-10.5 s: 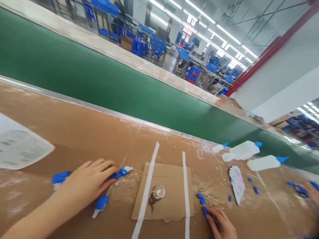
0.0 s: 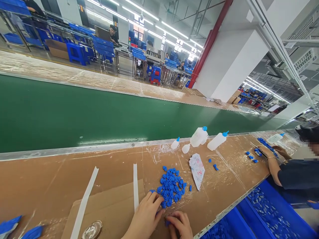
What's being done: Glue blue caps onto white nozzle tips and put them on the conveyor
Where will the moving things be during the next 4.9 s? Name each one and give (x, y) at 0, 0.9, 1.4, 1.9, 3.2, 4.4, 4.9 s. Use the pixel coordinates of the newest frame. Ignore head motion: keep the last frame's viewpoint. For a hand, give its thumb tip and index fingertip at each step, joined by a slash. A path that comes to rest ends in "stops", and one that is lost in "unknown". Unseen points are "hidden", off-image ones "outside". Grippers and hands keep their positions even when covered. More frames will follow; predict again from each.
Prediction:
left hand: (157, 208)/(164, 205) (158, 201)/(167, 201) (162, 201)/(162, 203) (156, 200)/(160, 204) (168, 200)/(167, 197) (164, 198)/(166, 193) (167, 203)/(165, 202)

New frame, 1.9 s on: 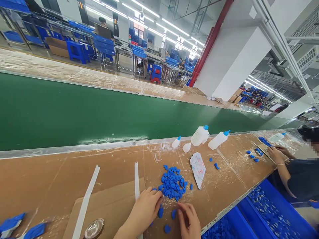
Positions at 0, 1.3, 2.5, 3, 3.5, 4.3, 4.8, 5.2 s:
left hand: (157, 198)/(161, 202) (169, 198)/(169, 195) (166, 197)/(167, 192) (169, 202)/(166, 200) (174, 199)/(171, 198) (174, 198)/(173, 194) (176, 199)/(176, 195) (175, 198)/(174, 196)
right hand: (178, 210)/(174, 206) (174, 204)/(169, 208) (185, 202)/(181, 200) (179, 201)/(175, 199) (179, 203)/(175, 205) (182, 201)/(178, 203) (183, 199)/(180, 195) (182, 202)/(180, 202)

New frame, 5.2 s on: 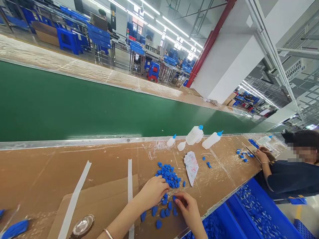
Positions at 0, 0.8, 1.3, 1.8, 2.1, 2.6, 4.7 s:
left hand: (168, 193)/(167, 192) (165, 193)/(164, 192) (163, 191)/(162, 191) (173, 186)/(173, 182) (176, 187)/(176, 181) (170, 188)/(170, 185) (16, 228)/outside
right hand: (175, 197)/(172, 197) (177, 196)/(176, 194) (179, 191)/(175, 190) (179, 190)/(175, 194) (181, 194)/(178, 192) (182, 197)/(178, 195) (74, 163)/(81, 148)

